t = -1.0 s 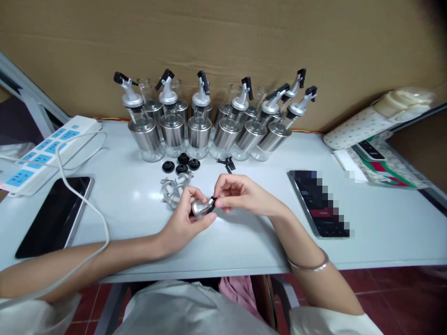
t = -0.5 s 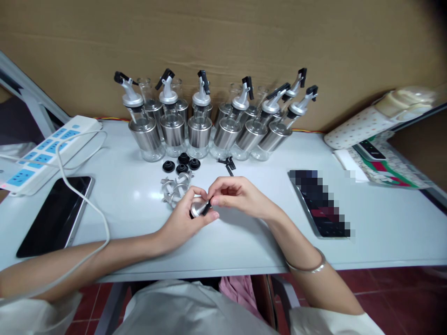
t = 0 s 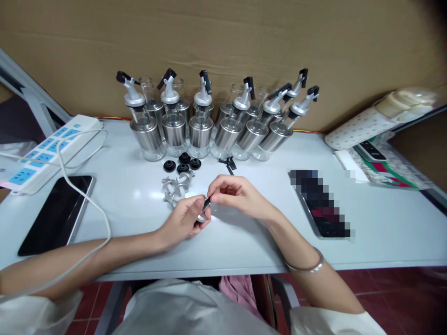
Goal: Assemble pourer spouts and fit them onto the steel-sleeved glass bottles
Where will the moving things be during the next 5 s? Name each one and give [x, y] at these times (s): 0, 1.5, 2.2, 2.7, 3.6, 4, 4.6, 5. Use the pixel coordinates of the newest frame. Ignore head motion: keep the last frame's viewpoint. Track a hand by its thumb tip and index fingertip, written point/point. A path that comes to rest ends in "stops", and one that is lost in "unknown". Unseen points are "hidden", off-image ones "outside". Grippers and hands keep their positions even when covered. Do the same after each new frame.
silver pourer spout with black lever: [203, 211] [207, 212] [206, 214] [208, 213] [208, 205] [222, 173] [242, 182] outside
steel-sleeved glass bottle: [252, 114] [252, 114] [252, 114] [252, 114] [252, 114] [252, 114] [252, 114] [273, 81]
left hand: [205, 195]/[206, 216] [208, 199]/[209, 222] [210, 199]/[206, 223] [214, 203]/[206, 224] [217, 218]/[206, 199] [216, 220]/[214, 206] [218, 222]/[216, 210] [218, 224]/[217, 214]
right hand: [208, 199]/[210, 198] [214, 210]/[213, 205] [214, 210]/[215, 209] [215, 211]/[215, 210] [219, 201]/[220, 194] [237, 165]/[235, 166] [238, 142]/[242, 161] outside/[295, 30]

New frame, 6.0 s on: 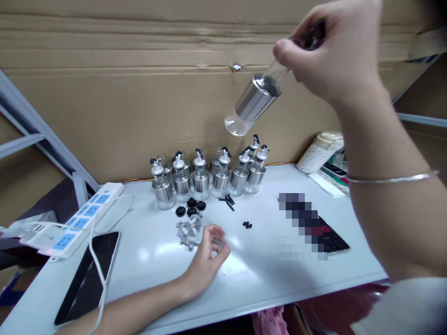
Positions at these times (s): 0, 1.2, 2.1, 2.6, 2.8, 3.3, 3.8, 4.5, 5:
silver pourer spout with black lever: [313, 35] [226, 185] [225, 198] [236, 210] [236, 247] [240, 244] [255, 229] [252, 154] [240, 147]
steel-sleeved glass bottle: [256, 99] [224, 242] [224, 246] [229, 255] [229, 264] [228, 259] [235, 254] [246, 174] hidden
left hand: [231, 245]/[222, 234] [240, 269]/[231, 252] [237, 272]/[228, 249] [239, 279]/[232, 254] unknown
right hand: [272, 50]/[275, 65] [223, 167]/[219, 173] [216, 195]/[218, 195] [227, 210]/[232, 210] [228, 245]/[232, 253] [224, 257]/[236, 222] [239, 240]/[258, 211] [241, 159]/[252, 140] [233, 159]/[239, 144]

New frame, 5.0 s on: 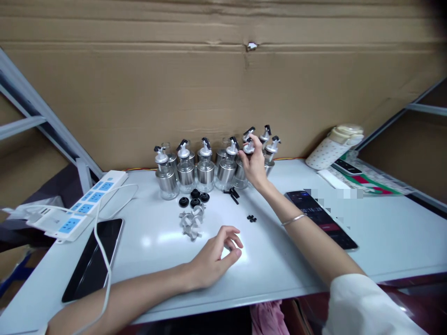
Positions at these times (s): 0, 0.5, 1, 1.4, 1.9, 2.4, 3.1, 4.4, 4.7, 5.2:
silver pourer spout body: hidden hidden [210, 205] [215, 220] [218, 223] [225, 225] [226, 227] [222, 224] [220, 227] [228, 223]
small black spout plug: hidden hidden hidden hidden hidden [248, 214] [235, 212] [226, 213] hidden hidden
left hand: [240, 251]/[240, 236] [239, 240]/[237, 244] [232, 231]/[227, 230] [217, 223]/[211, 216] [222, 226]/[216, 222] [231, 233]/[224, 225] [230, 234]/[223, 227] [227, 232]/[226, 230] [224, 237]/[224, 232] [231, 244]/[220, 238]
right hand: [241, 151]/[248, 134] [215, 197]/[203, 191] [215, 210]/[212, 210] [219, 224]/[221, 229] [237, 199]/[232, 204] [251, 211]/[247, 215] [239, 216]/[235, 217] [225, 212]/[228, 215] [225, 214]/[213, 219] [236, 205]/[226, 217]

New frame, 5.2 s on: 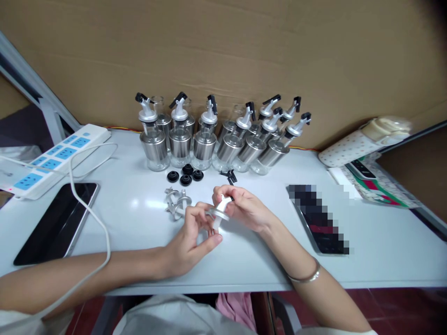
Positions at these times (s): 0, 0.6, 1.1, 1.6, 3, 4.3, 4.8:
silver pourer spout body: [219, 212] [223, 187] [210, 183] [241, 199] [228, 196] [214, 205] [211, 203]
black ribbed stopper: [198, 175] [198, 175] [198, 178] [226, 220] [210, 208] [207, 212] [205, 208]
left hand: [218, 234]/[206, 226] [222, 238]/[220, 234] [222, 239]/[221, 232] [214, 212]/[219, 215] [210, 205]/[208, 208] [207, 217]/[204, 216] [205, 213]/[193, 213]
right hand: [234, 193]/[219, 204] [208, 190]/[209, 179] [213, 187]/[202, 183] [226, 210]/[229, 212] [230, 176]/[221, 193] [220, 194]/[210, 196] [194, 235]/[197, 194]

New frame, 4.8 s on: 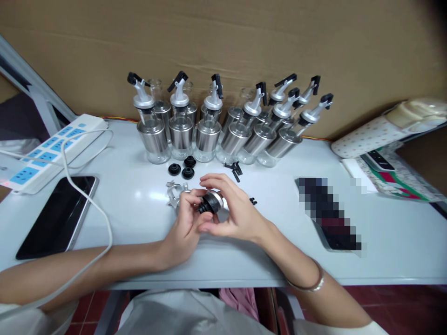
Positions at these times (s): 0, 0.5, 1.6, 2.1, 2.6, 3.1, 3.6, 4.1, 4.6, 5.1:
silver pourer spout body: [215, 198] [214, 202] [216, 205] [217, 203] [216, 203] [216, 206] [218, 206] [220, 207] [222, 207] [213, 194]
black ribbed stopper: [209, 204] [206, 204] [209, 207] [212, 207] [216, 208] [215, 212] [214, 212] [213, 215] [219, 215] [212, 206]
left hand: [208, 209]/[196, 208] [208, 209]/[193, 209] [217, 212]/[196, 213] [221, 217]/[209, 196] [216, 215]/[216, 197] [216, 220]/[211, 209] [214, 222]/[211, 210] [211, 220]/[214, 215] [213, 221]/[207, 199] [216, 215]/[211, 199]
right hand: [196, 232]/[199, 188] [197, 230]/[197, 197] [199, 228]/[201, 200] [207, 202]/[212, 200] [214, 219]/[199, 204] [221, 223]/[201, 215] [217, 221]/[203, 215] [218, 222]/[206, 218] [223, 225]/[214, 223] [221, 215]/[222, 222]

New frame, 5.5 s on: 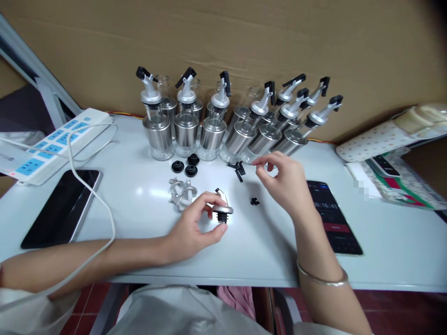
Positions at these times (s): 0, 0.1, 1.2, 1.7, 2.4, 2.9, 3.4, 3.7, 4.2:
silver pourer spout body: [222, 206] [221, 205] [220, 195] [217, 194] [217, 195] [217, 196] [218, 201] [221, 200] [221, 199]
small black spout plug: [217, 191] [214, 191] [216, 181] hidden hidden hidden hidden hidden hidden
black ribbed stopper: [222, 217] [221, 216] [218, 206] [216, 204] [217, 205] [216, 206] hidden hidden hidden
black spout lever: [240, 174] [240, 174] [224, 175] [219, 178] [219, 182] [218, 187] [217, 191] [218, 188] [219, 186]
left hand: [223, 224]/[223, 209] [223, 224]/[224, 209] [219, 211]/[226, 196] [217, 208]/[222, 195] [218, 210]/[222, 197] [220, 212]/[221, 198] [222, 218]/[225, 203] [220, 216]/[216, 196] [221, 216]/[221, 203]
right hand: [259, 169]/[251, 170] [249, 175]/[245, 177] [228, 181]/[234, 184] [224, 187]/[229, 190] [224, 188]/[222, 188] [216, 201]/[226, 195] [211, 205]/[230, 211] [209, 205]/[232, 210] [208, 207]/[238, 204]

